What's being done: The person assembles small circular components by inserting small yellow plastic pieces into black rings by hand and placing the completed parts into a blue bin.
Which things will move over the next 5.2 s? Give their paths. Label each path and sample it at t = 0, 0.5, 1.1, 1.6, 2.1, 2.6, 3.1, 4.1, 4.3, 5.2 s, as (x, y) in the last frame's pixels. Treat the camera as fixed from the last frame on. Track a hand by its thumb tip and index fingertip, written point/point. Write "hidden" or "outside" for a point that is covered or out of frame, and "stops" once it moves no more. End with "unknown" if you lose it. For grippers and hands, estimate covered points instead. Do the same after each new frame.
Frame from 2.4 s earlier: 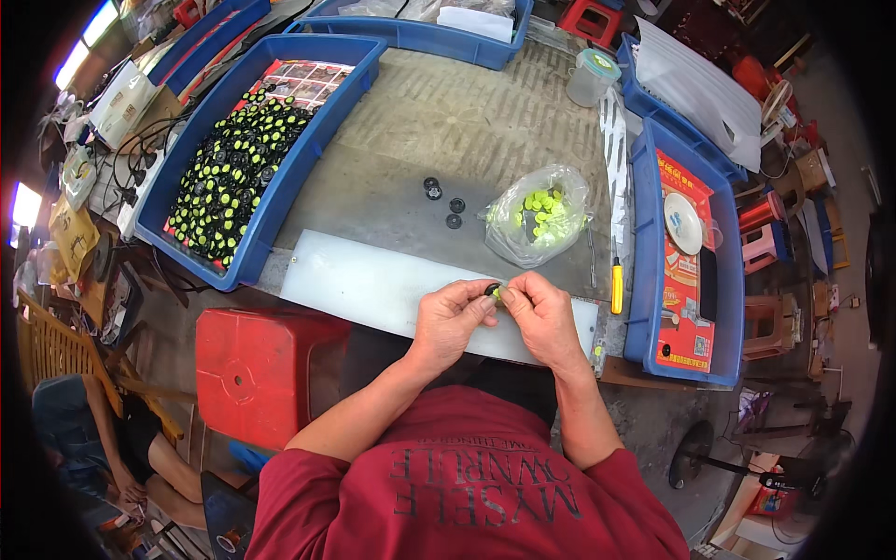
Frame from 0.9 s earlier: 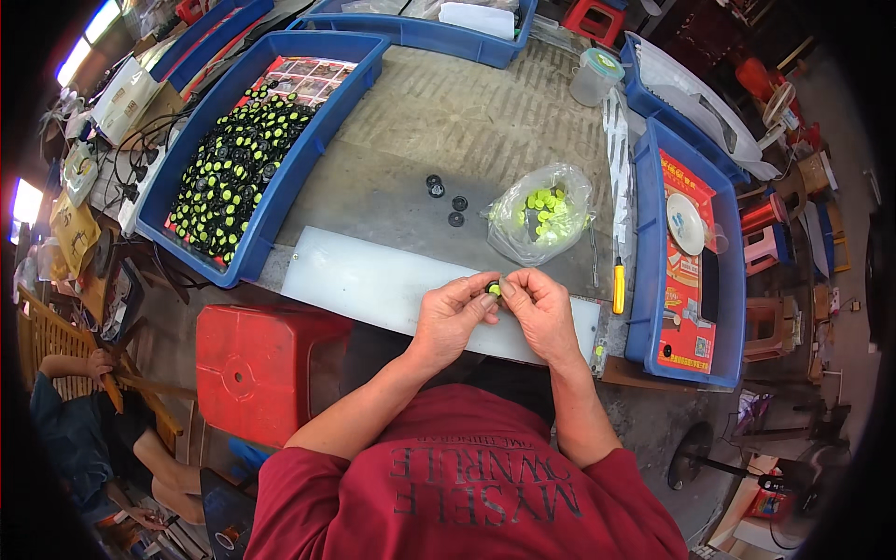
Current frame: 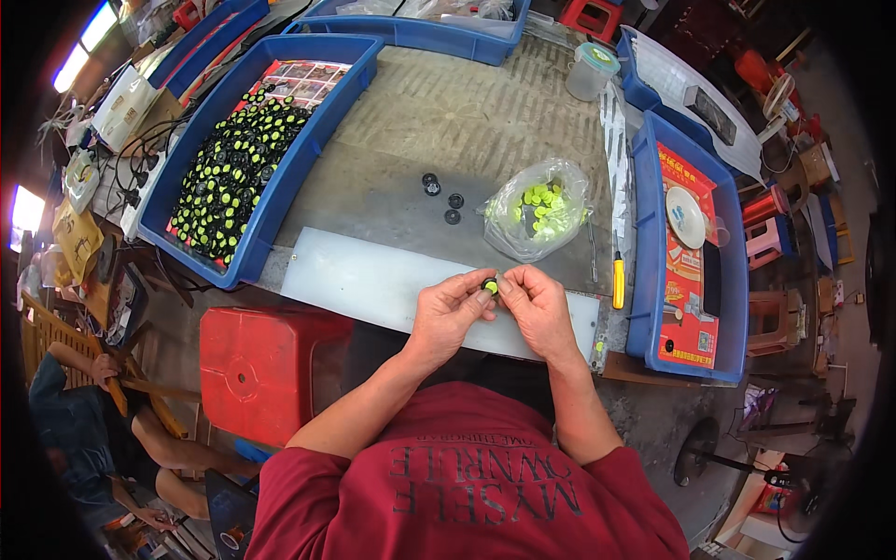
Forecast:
black plastic ring: (452, 217) (452, 217) (452, 217) (452, 217) (452, 217) (470, 240) (488, 264) (487, 278) (487, 281) hidden
left hand: (489, 294)/(495, 272) (497, 298)/(501, 284) (506, 318)/(504, 322) (497, 311)/(503, 307) (204, 168)/(200, 155) (460, 224)/(452, 207) (481, 256)/(481, 252) unknown
right hand: (505, 279)/(498, 286) (508, 277)/(509, 292) (488, 305)/(515, 317) (495, 297)/(506, 312) (492, 300)/(503, 313) (492, 303)/(505, 313) (500, 292)/(506, 291) (517, 216)/(518, 206) (525, 216)/(530, 214) (511, 274)/(505, 284)

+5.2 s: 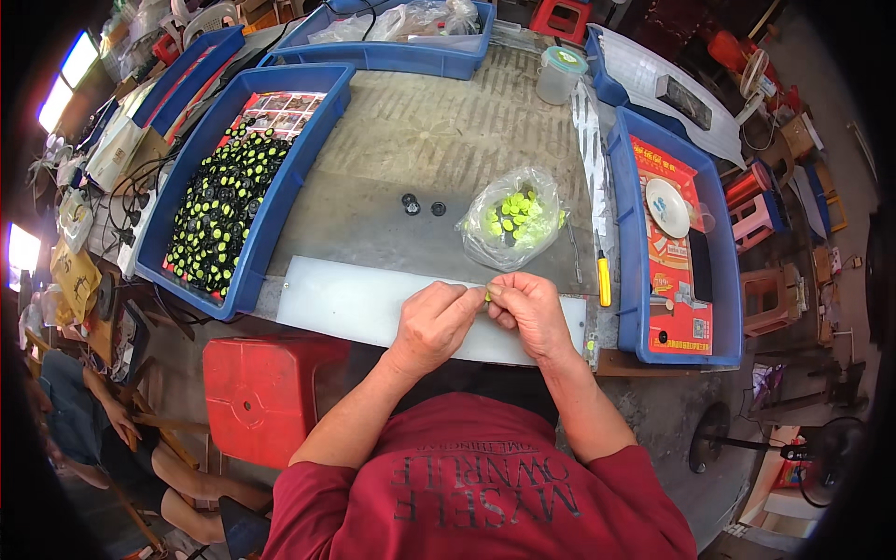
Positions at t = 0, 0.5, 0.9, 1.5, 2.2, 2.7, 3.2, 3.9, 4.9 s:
left hand: (470, 303)/(479, 290) (469, 314)/(479, 304) (476, 304)/(477, 300) (477, 299)/(479, 279) (479, 305)/(481, 293) (480, 311)/(486, 292) stops
right hand: (494, 284)/(489, 295) (494, 286)/(485, 300) (499, 293)/(492, 299) (498, 299)/(493, 299) (494, 303)/(493, 304) stops

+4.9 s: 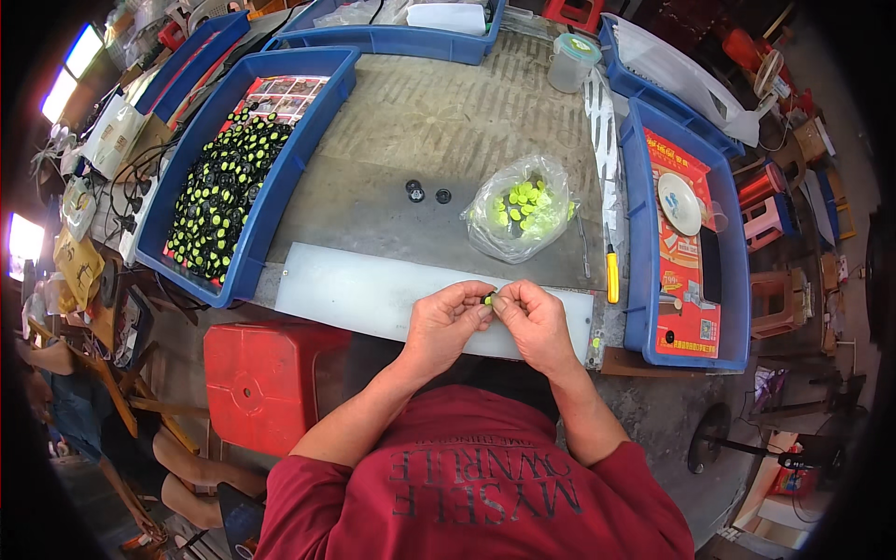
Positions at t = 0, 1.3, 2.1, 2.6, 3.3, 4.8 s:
left hand: (489, 307)/(493, 289) (488, 307)/(495, 291) (487, 298)/(494, 287) (493, 306)/(493, 291) (495, 319)/(500, 317) (400, 200)/(400, 181)
right hand: (499, 298)/(498, 303) (494, 299)/(498, 301) (500, 295)/(499, 299) (505, 294)/(504, 303) (482, 305)/(507, 321) (490, 297)/(505, 316)

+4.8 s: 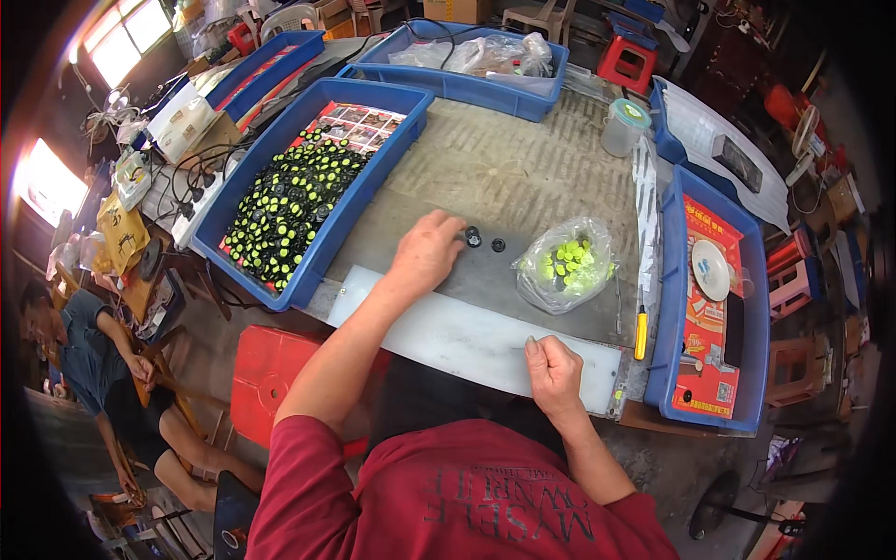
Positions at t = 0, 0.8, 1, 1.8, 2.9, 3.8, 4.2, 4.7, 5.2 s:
black plastic ring: (473, 241) (516, 320) (528, 334) (530, 341) (524, 329) stops
left hand: (459, 241)/(461, 224) (509, 319)/(514, 308) (523, 337)/(528, 326) (527, 348)/(534, 329) (520, 335)/(524, 330) (517, 341)/(521, 324) (517, 334)/(523, 312) stops
right hand: (529, 341)/(540, 360) (536, 336)/(537, 336) (536, 336)/(537, 337) (544, 334)/(537, 340) (568, 270)/(571, 270) (534, 331)/(530, 330) (533, 332)/(534, 327) (529, 331)/(530, 323) (531, 333)/(536, 332)

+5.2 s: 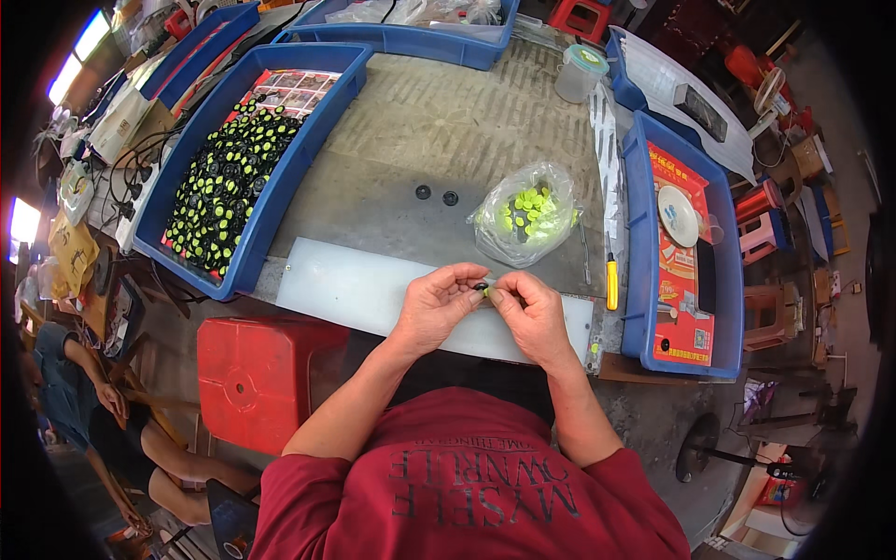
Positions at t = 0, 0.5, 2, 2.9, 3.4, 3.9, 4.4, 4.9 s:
left hand: (482, 294)/(485, 268) (480, 295)/(484, 267) (484, 294)/(492, 274) (484, 294)/(489, 274) (482, 296)/(488, 277) (484, 294)/(490, 275) (487, 301)/(489, 286) (494, 323)/(497, 322)
right hand: (495, 291)/(500, 289) (500, 287)/(499, 289) (498, 288)/(500, 294) (498, 284)/(495, 290) (493, 287)/(499, 292) (496, 286)/(495, 288) (503, 280)/(503, 289) (482, 307)/(507, 322)

